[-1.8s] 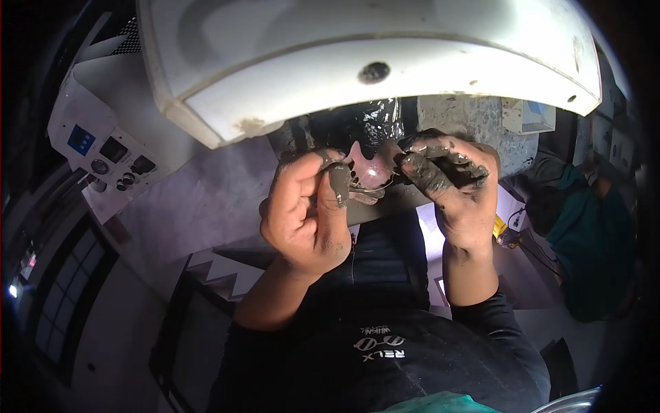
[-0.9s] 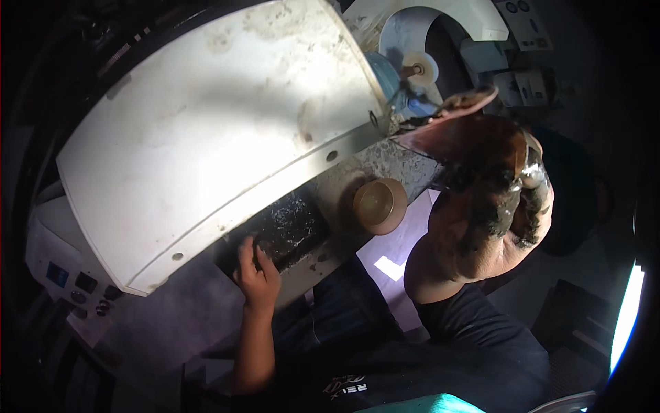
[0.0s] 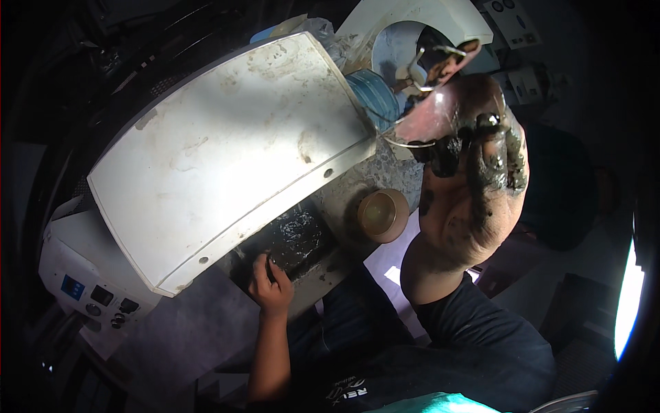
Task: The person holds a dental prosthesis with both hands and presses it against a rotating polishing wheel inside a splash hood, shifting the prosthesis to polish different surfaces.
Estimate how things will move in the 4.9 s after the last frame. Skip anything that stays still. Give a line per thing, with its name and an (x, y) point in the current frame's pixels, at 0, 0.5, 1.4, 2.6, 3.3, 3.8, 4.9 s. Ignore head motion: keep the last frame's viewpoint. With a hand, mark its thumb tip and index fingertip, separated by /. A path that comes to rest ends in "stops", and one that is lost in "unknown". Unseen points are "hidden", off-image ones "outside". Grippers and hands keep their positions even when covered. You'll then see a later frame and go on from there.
pink dental plate with wire clasps: (433, 105) (346, 192) stops
slurry-coated pink dental prosthesis: hidden hidden (266, 255) hidden hidden (271, 242) (257, 250)
left hand: (271, 259)/(266, 250) (271, 259)/(266, 251) (271, 261)/(264, 251) (272, 262)/(263, 253) (271, 248)/(266, 240) (255, 227)/(246, 214) (242, 243)/(237, 236)
right hand: (490, 160)/(485, 98) (385, 208)/(375, 192) (258, 221)/(249, 207) (263, 226)/(253, 215) (302, 239)/(286, 210) (289, 214)/(281, 192) (300, 237)/(300, 209)

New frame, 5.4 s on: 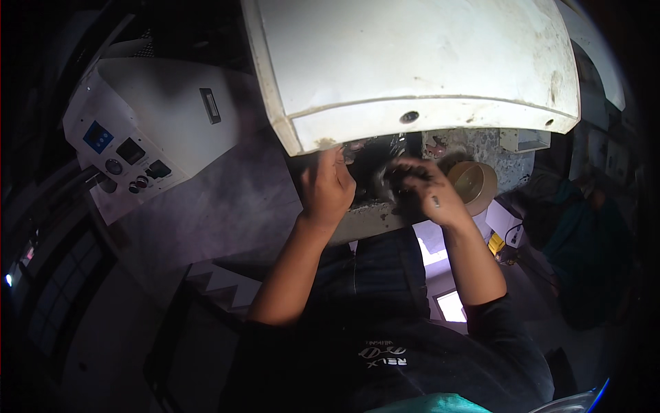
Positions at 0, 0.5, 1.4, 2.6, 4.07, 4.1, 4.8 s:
slurry-coated pink dental prosthesis: (352, 151) (345, 150) (359, 134) (365, 129) (338, 155) (340, 153) (341, 164)
left hand: (335, 150)/(340, 146) (346, 144)/(350, 133) (346, 109)/(343, 93) (347, 109)/(348, 97) (335, 142)/(335, 133) (335, 142)/(336, 132) (334, 120)/(340, 111)
right hand: (401, 187)/(394, 169) (414, 145)/(405, 118) (401, 98)/(393, 92) (394, 104)/(389, 94) (395, 184)/(385, 150) (395, 184)/(386, 147) (383, 119)/(382, 105)

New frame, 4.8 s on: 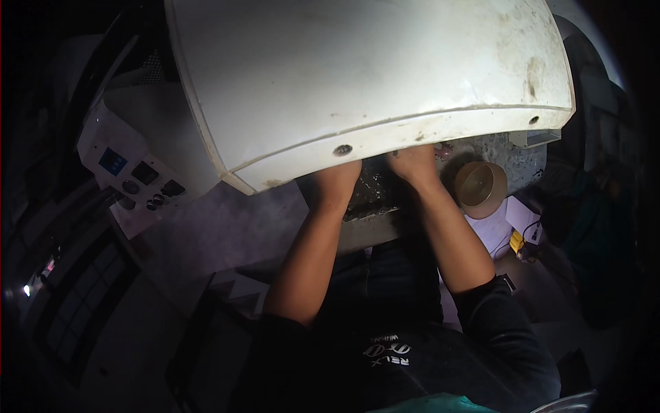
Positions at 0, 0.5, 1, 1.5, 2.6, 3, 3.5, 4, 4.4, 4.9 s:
left hand: (338, 130)/(343, 122) (326, 153)/(322, 141) (335, 153)/(335, 142) (347, 132)/(346, 117) (331, 155)/(331, 141) (338, 146)/(340, 136) (342, 133)/(349, 122) (319, 152)/(316, 138) (318, 152)/(312, 135) (320, 153)/(310, 135)
right hand: (386, 126)/(383, 112) (385, 177)/(393, 155) (386, 185)/(376, 146) (388, 127)/(387, 112) (397, 199)/(383, 174) (390, 157)/(382, 133) (388, 132)/(386, 111) (381, 159)/(369, 140) (374, 141)/(376, 115) (393, 140)/(389, 118)

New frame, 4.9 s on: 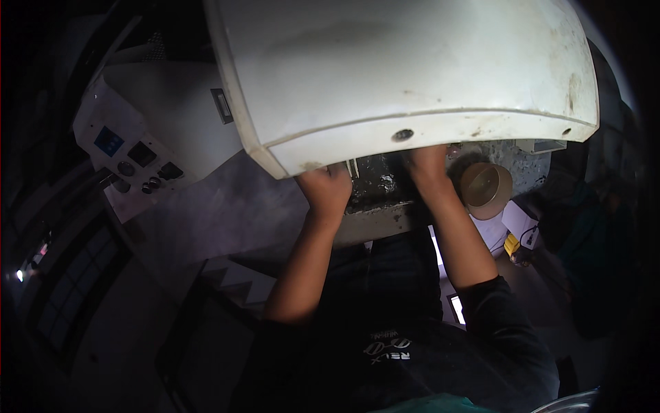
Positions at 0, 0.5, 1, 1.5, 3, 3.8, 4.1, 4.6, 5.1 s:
slurry-coated pink dental prosthesis: (352, 168) (352, 162) (350, 161) (349, 163) (334, 141) (346, 134) (346, 133) (343, 134) (347, 139)
left hand: (326, 142)/(318, 123) (329, 143)/(323, 130) (331, 144)/(325, 137) (335, 144)/(330, 136) (336, 139)/(330, 131) (336, 137)/(330, 129) (333, 136)/(328, 128) (335, 135)/(329, 127) (338, 132)/(330, 123)
right hand: (400, 133)/(399, 111) (400, 163)/(390, 138) (381, 129)/(373, 110) (366, 120)/(367, 103) (371, 101)/(368, 75) (361, 135)/(348, 105) (367, 135)/(352, 123) (390, 139)/(378, 124) (379, 161)/(376, 154)

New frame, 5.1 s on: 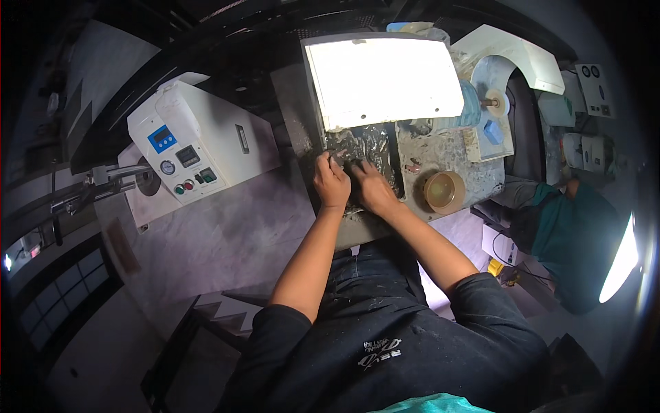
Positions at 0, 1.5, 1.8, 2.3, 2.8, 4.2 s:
slurry-coated pink dental prosthesis: (339, 161) (338, 158) (342, 145) (339, 140) (331, 154) (328, 156)
left hand: (333, 157)/(328, 150) (330, 155)/(330, 151) (331, 140)/(332, 138) (330, 133)/(332, 128) (335, 150)/(330, 147) (327, 147)/(331, 143)
right hand: (362, 180)/(360, 177) (361, 163)/(355, 147) (357, 136)/(355, 125) (358, 133)/(361, 124) (358, 186)/(355, 177) (349, 201)/(347, 194)

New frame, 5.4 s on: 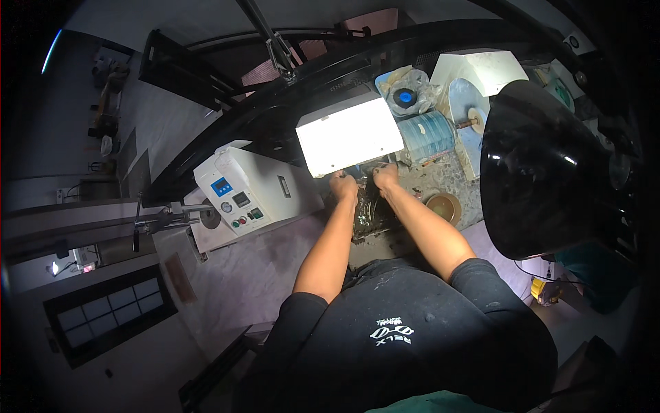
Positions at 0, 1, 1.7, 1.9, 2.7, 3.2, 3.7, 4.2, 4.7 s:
slurry-coated pink dental prosthesis: (356, 176) (344, 185) (351, 195) (364, 193) (358, 180) (359, 181) (354, 180) (361, 181) (355, 186)
left hand: (346, 175)/(348, 170) (335, 181)/(338, 178) (342, 188)/(342, 183) (352, 190)/(354, 185) (345, 175)/(347, 171) stops
right hand: (373, 168)/(374, 167) (365, 177)/(368, 171) (375, 190)/(363, 193) (373, 180)/(361, 180) (368, 170)/(370, 172) (369, 168)/(371, 173) (371, 171)/(372, 172) (370, 169)/(369, 169) (370, 169)/(371, 175)

